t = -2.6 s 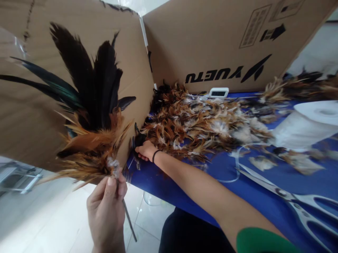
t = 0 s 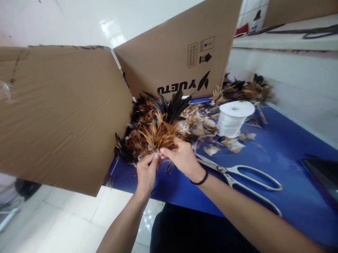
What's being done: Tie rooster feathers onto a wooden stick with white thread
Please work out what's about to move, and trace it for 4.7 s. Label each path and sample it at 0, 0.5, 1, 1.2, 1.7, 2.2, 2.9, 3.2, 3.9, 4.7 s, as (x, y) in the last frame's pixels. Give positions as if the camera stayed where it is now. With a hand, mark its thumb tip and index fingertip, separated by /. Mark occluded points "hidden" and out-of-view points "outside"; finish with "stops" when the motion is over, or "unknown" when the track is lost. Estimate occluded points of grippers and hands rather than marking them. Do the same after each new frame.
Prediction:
wooden stick with brown and black feather bunch: (158, 135) (108, 139) (110, 137) (119, 133) (147, 132) (154, 135) (124, 133) (113, 139) (114, 138) (120, 137)
small brown feather tuft: hidden hidden (145, 133) (151, 131) (163, 140) (167, 148) hidden hidden hidden hidden
left hand: (159, 156)/(162, 161) (111, 161)/(115, 166) (114, 157)/(118, 158) (125, 152)/(129, 150) (147, 153)/(148, 160) (153, 155)/(155, 161) (128, 153)/(130, 153) (116, 156)/(118, 155) (118, 154)/(120, 155) (123, 154)/(124, 156)
right hand: (160, 149)/(163, 147) (140, 147)/(138, 148) (141, 137)/(144, 139) (147, 137)/(151, 136) (152, 148)/(157, 151) (156, 152)/(159, 153) (151, 145)/(150, 144) (147, 154)/(143, 156) (147, 150)/(143, 152) (166, 126)/(166, 129)

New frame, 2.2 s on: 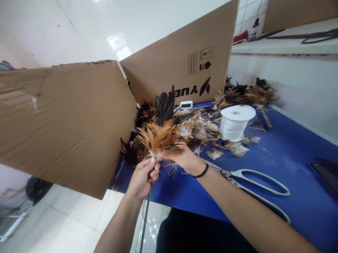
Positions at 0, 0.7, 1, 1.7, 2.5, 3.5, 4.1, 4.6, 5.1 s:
wooden stick with brown and black feather bunch: (157, 139) (130, 137) (119, 143) (120, 143) (126, 142) (159, 137) (167, 140) (171, 144) (174, 147)
small brown feather tuft: hidden hidden hidden hidden hidden (174, 145) (180, 149) (183, 154) (184, 157)
left hand: (157, 158)/(159, 164) (133, 156)/(135, 157) (122, 159)/(123, 159) (124, 158)/(125, 159) (128, 157)/(129, 160) (157, 158)/(158, 160) (164, 159)/(163, 162) (170, 162)/(169, 167) (173, 164)/(173, 172)
right hand: (159, 155)/(162, 156) (154, 149)/(154, 148) (151, 158)/(147, 160) (151, 154)/(147, 156) (169, 131)/(169, 133) (173, 149)/(167, 149) (176, 157)/(174, 155) (177, 159)/(177, 156) unknown

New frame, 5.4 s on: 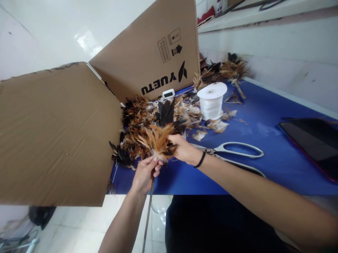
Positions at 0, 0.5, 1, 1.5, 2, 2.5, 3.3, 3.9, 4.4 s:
wooden stick with brown and black feather bunch: (159, 141) (158, 139) (165, 139) (177, 139) (189, 141) (194, 147) (173, 151) (122, 146) (123, 143)
small brown feather tuft: (168, 149) (169, 155) (177, 151) hidden hidden hidden hidden hidden hidden
left hand: (161, 157)/(162, 163) (159, 155)/(161, 159) (165, 158)/(167, 166) (168, 163)/(173, 161) (179, 162)/(181, 164) (184, 165)/(188, 177) (166, 174)/(173, 184) (127, 164)/(130, 169) (127, 159)/(129, 163)
right hand: (159, 153)/(160, 149) (161, 160)/(163, 155) (164, 153)/(172, 163) (167, 154)/(176, 159) (178, 155)/(187, 164) (183, 162)/(189, 172) (167, 171)/(173, 180) (160, 147)/(157, 147) (162, 135)/(164, 136)

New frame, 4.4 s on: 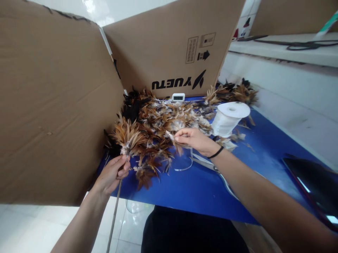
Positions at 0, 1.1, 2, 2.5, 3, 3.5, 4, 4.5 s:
wooden stick with brown and black feather bunch: (127, 136) (111, 133) (148, 136) (155, 135) (156, 134) (140, 134) (107, 132) (113, 130)
reddish brown feather tuft: hidden (155, 128) (153, 142) (157, 147) (156, 148) hidden hidden hidden
left hand: (128, 156)/(128, 161) (114, 152)/(116, 156) (149, 152)/(149, 163) (156, 156)/(153, 167) (155, 155)/(154, 167) (137, 150)/(138, 158) (106, 151)/(111, 158) (114, 148)/(118, 152)
right hand: (175, 139)/(175, 140) (152, 133)/(153, 136) (149, 145)/(145, 142) (157, 149)/(150, 149) (157, 150)/(150, 151) (156, 137)/(153, 135) (148, 138)/(148, 137) (162, 131)/(160, 129)

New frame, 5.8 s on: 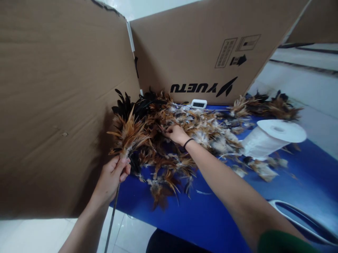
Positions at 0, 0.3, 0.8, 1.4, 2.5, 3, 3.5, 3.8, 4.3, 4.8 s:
wooden stick with brown and black feather bunch: (128, 136) (134, 135) (140, 136) (140, 137) (136, 135) (141, 136) (142, 137) (151, 134) (173, 142) (189, 147)
tan feather tuft with pale quill: (164, 130) (174, 125) (187, 121) (189, 134) (175, 128) hidden hidden hidden hidden hidden
dark brown feather tuft with white base: hidden hidden hidden hidden hidden hidden (193, 128) (209, 128) (229, 153) (195, 159)
left hand: (128, 157)/(130, 162) (133, 156)/(135, 160) (140, 156)/(140, 161) (140, 157)/(140, 162) (135, 156)/(137, 161) (141, 157)/(141, 161) (141, 157)/(142, 162) (149, 156)/(148, 163) (165, 162)/(166, 169) (168, 170)/(172, 171)
right hand: (165, 136)/(165, 135) (174, 133)/(175, 131) (186, 132)/(188, 130) (193, 145)/(190, 140) (177, 130)/(176, 132) (191, 136)/(182, 137) (190, 135)/(192, 132) (203, 135)/(208, 139) (207, 161)/(203, 160) (186, 165)/(183, 163)

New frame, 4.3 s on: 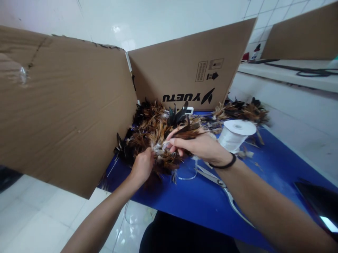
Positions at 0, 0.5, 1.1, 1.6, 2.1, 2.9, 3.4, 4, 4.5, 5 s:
wooden stick with brown and black feather bunch: (159, 138) (170, 141) (170, 140) (170, 141) (164, 143) (161, 139) (168, 137) (169, 134) (169, 135) (192, 139)
dark brown feather tuft with white base: (181, 136) (172, 148) (166, 150) (165, 150) hidden hidden hidden hidden hidden hidden
white thread strand: (196, 169) (196, 169) (196, 169) (196, 169) (196, 169) (186, 178) (187, 161) (184, 139) (179, 144) (184, 163)
left hand: (153, 153)/(154, 159) (156, 161)/(159, 161) (156, 161)/(160, 163) (160, 161)/(160, 165) (156, 158)/(156, 165) (158, 155)/(155, 160) (165, 152)/(161, 158) (168, 151)/(164, 156) (167, 151)/(163, 157) (188, 153)/(183, 161)
right hand: (169, 141)/(168, 142) (166, 152)/(163, 151) (164, 152)/(162, 154) (164, 152)/(163, 153) (171, 146)/(169, 141) (189, 179)/(188, 177) (192, 165)/(191, 168) (190, 142)/(191, 144) (186, 142)/(185, 146) (192, 163)/(193, 167)

